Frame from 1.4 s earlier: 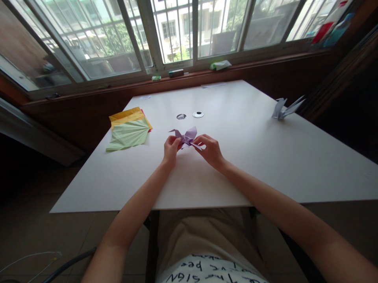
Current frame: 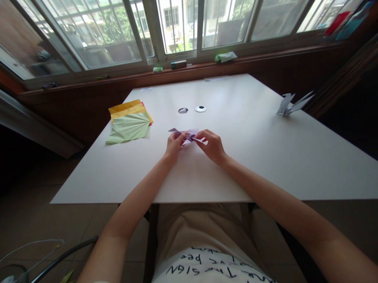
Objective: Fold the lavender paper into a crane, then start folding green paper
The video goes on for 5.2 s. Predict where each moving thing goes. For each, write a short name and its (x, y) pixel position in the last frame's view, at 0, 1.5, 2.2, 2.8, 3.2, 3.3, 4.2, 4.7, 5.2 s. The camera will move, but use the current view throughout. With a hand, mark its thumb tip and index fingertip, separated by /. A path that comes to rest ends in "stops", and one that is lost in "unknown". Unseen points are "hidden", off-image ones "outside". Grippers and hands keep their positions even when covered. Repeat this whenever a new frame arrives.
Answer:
lavender paper crane: (190, 137) (190, 138) (188, 137) (190, 137) (206, 124) (212, 120) (197, 146) (201, 144) (204, 136)
left hand: (188, 132)/(186, 134) (191, 135)/(183, 134) (189, 134)/(184, 133) (187, 130)/(182, 127) (173, 125)/(178, 125) (173, 126)/(178, 126) (188, 130)/(197, 135) (187, 130)/(196, 138) (195, 139)/(195, 131)
right hand: (196, 140)/(195, 140) (195, 139)/(195, 140) (195, 141)/(194, 141) (196, 139)/(195, 140) (212, 126)/(213, 129) (218, 123)/(220, 126) (206, 146)/(205, 147) (207, 142)/(206, 142) (211, 138)/(211, 138)

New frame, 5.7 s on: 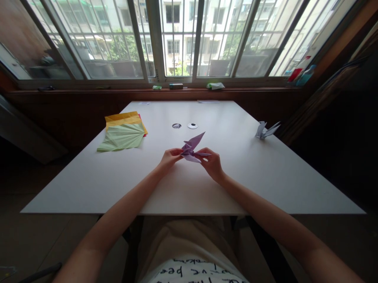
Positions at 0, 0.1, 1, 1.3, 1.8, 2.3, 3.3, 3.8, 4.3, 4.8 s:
lavender paper crane: (190, 152) (191, 152) (192, 156) (191, 159) (185, 159) (184, 162) (188, 147) stops
left hand: (187, 155)/(187, 152) (187, 155)/(186, 152) (187, 160)/(190, 160) (188, 161)/(186, 161) (183, 158)/(182, 156) (183, 159)/(180, 158) (183, 151)/(181, 152) (185, 153)/(184, 154) stops
right hand: (195, 156)/(196, 156) (194, 157)/(196, 156) (204, 153)/(197, 148) (200, 153)/(198, 153) (195, 160)/(199, 166) (193, 164)/(201, 168) (192, 160)/(187, 159) (197, 159)/(189, 159) (201, 157)/(188, 155) (200, 156)/(191, 157)

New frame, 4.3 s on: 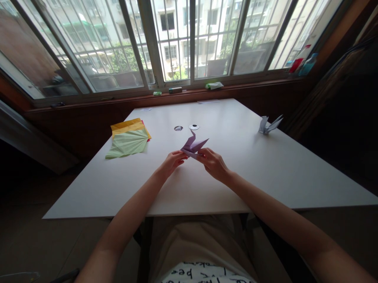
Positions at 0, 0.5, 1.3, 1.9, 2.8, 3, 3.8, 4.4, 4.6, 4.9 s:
right hand: (203, 156)/(191, 156) (202, 156)/(194, 157) (211, 150)/(204, 150) (199, 152)/(197, 147) (202, 150)/(204, 152) (203, 152)/(204, 153) (201, 151)/(200, 148) (200, 153)/(199, 154) (201, 153)/(199, 155) (198, 155)/(197, 156)

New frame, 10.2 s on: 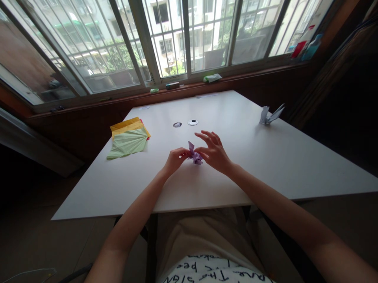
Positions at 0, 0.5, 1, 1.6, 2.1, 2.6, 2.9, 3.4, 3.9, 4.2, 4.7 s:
lavender paper crane: (196, 156) (196, 156) (195, 157) (195, 159) (195, 159) (193, 157) (192, 155) (192, 154) (178, 143) (185, 147) (188, 147)
left hand: (192, 156)/(193, 155) (191, 155)/(194, 156) (191, 156)/(193, 157) (190, 157)/(191, 157) (188, 156)/(191, 157) (188, 156)/(189, 156) (183, 153)/(185, 151) (194, 158)/(191, 155) (176, 142)/(172, 142) (184, 146)/(180, 146) (188, 149)/(187, 146)
right hand: (199, 151)/(197, 154) (200, 152)/(198, 158) (202, 152)/(198, 155) (197, 155)/(196, 158) (197, 155)/(197, 157) (199, 153)/(197, 154) (196, 158)/(197, 158) (201, 153)/(199, 153) (204, 142)/(204, 144) (195, 152)/(194, 148) (194, 154)/(194, 145)

